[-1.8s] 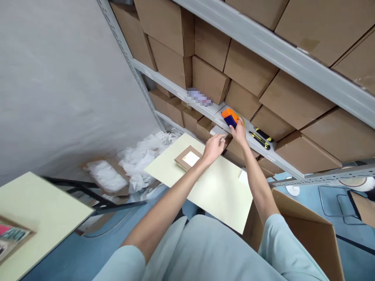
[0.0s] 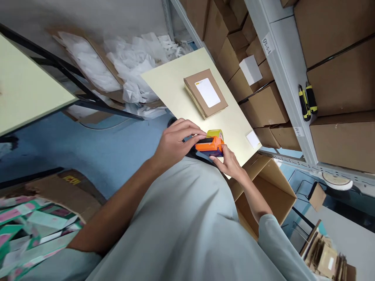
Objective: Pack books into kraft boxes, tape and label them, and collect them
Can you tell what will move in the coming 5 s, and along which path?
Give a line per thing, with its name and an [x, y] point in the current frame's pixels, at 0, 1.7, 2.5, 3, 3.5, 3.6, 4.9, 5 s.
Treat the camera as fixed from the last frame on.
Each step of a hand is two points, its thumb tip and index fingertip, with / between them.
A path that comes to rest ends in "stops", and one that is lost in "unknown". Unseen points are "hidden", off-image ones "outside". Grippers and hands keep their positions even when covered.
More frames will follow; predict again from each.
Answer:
orange and blue tape dispenser: [211, 144] [220, 141] [223, 152] [233, 123] [192, 114] [188, 113] [221, 126] [218, 130]
small kraft box: [206, 94] hidden [210, 99] [212, 101] [202, 96] [203, 97] [206, 100] [208, 101]
right hand: [210, 158]/[213, 150] [213, 144]/[217, 143] [219, 155]/[221, 154] [232, 130]/[232, 125] [189, 120]/[190, 114] [185, 118]/[186, 114] [218, 131]/[218, 126] [216, 134]/[215, 129]

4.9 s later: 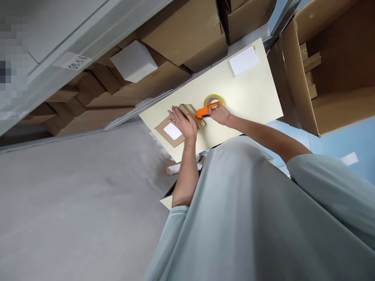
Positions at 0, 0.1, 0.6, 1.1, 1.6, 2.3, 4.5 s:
orange and blue tape dispenser: [210, 107] [214, 113] [226, 128] [222, 100] [208, 102] outside hidden
small kraft box: [179, 126] [179, 127] [188, 129] [189, 129] [185, 129] [165, 158] [188, 130]
left hand: [185, 114]/[176, 106] [190, 116]/[184, 108] [217, 137]/[209, 131] [212, 132]/[208, 128] [208, 131]/[208, 126] [37, 24]/outside [174, 107]/[175, 113]
right hand: [215, 114]/[210, 109] [218, 119]/[213, 114] [232, 129]/[226, 127] [226, 107]/[220, 102] [202, 114]/[203, 111] outside [209, 123]/[206, 126]

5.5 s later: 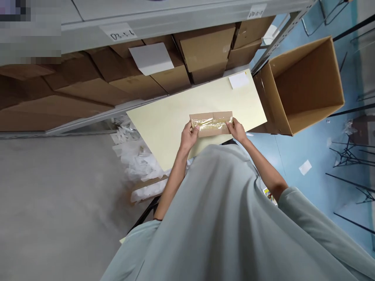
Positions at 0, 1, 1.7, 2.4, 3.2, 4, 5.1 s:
small kraft box: [212, 124] [225, 98] stops
white label with yellow mark: [238, 80] [238, 80] [234, 79] [234, 79] [242, 62] [253, 82] [226, 108]
white label sheet: hidden hidden hidden hidden [241, 71] [232, 76] [235, 77]
left hand: [198, 126]/[197, 121] [231, 86]/[226, 77] unknown
right hand: [225, 121]/[227, 121] [247, 83]/[244, 83] [243, 79]/[241, 82] [243, 82]/[240, 79] [245, 64]/[242, 66] [261, 77]/[260, 82] [235, 112]/[228, 111]

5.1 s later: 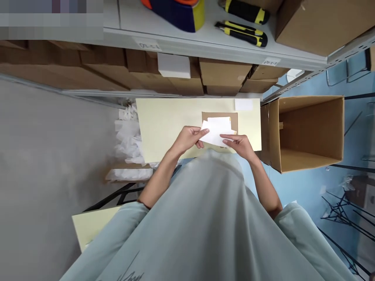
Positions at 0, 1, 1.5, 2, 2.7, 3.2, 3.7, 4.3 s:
white label with yellow mark: [217, 133] [156, 121] [199, 116] [210, 121] [190, 148] [172, 149] [182, 138] [211, 130]
white label backing paper: hidden hidden hidden hidden [188, 135] [114, 133] hidden hidden
left hand: [212, 131]/[207, 139] [182, 152]/[181, 150] [209, 145]/[205, 147] [218, 147]/[211, 148] [195, 148]/[196, 150] [114, 140]/[114, 141] [138, 114]/[145, 117] [196, 121]/[195, 125]
right hand: [222, 141]/[219, 136] [182, 145]/[179, 122] [210, 140]/[204, 120] [216, 143]/[210, 122] [198, 143]/[205, 147] [199, 152]/[202, 153] [201, 147]/[204, 147] [224, 143]/[223, 142]

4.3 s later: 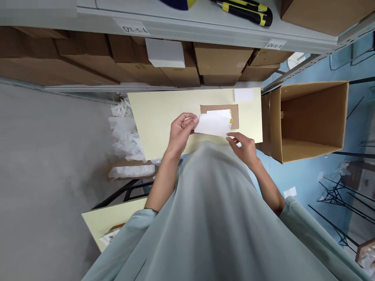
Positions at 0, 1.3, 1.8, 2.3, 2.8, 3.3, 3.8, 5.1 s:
small kraft box: [219, 116] [219, 116] [219, 116] [219, 116] [219, 116] [219, 116] [219, 116] [212, 126]
white label with yellow mark: [213, 125] [222, 117] [220, 117] [220, 117] [220, 117] [223, 117] [223, 117] hidden
left hand: [197, 116]/[195, 120] [209, 115]/[206, 116] [208, 115]/[206, 116] [206, 116]/[207, 116] [216, 114]/[213, 109] [221, 122]/[217, 111] [220, 124]/[216, 112] [197, 126]/[197, 128]
right hand: [227, 138]/[226, 137] [231, 115]/[233, 119] [230, 116]/[231, 119] [230, 117]/[230, 118] [224, 115]/[224, 110] [226, 118]/[228, 108] [221, 123]/[220, 112] [230, 126]/[229, 129]

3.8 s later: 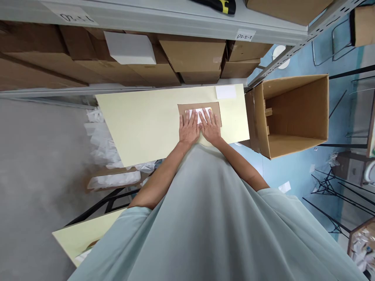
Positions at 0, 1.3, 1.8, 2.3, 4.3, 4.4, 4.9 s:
small kraft box: [200, 116] [193, 126] [201, 124] [202, 122] [189, 123] [188, 120] [188, 119]
white label with yellow mark: [200, 116] hidden hidden hidden hidden [188, 108] [190, 119]
left hand: [200, 124]/[196, 111] [174, 128]/[175, 129] unknown
right hand: [201, 122]/[200, 111] [211, 125]/[212, 128] [223, 122]/[223, 125] [210, 121]/[213, 114] [201, 119]/[202, 118] [202, 121]/[203, 116] [201, 132]/[206, 124]

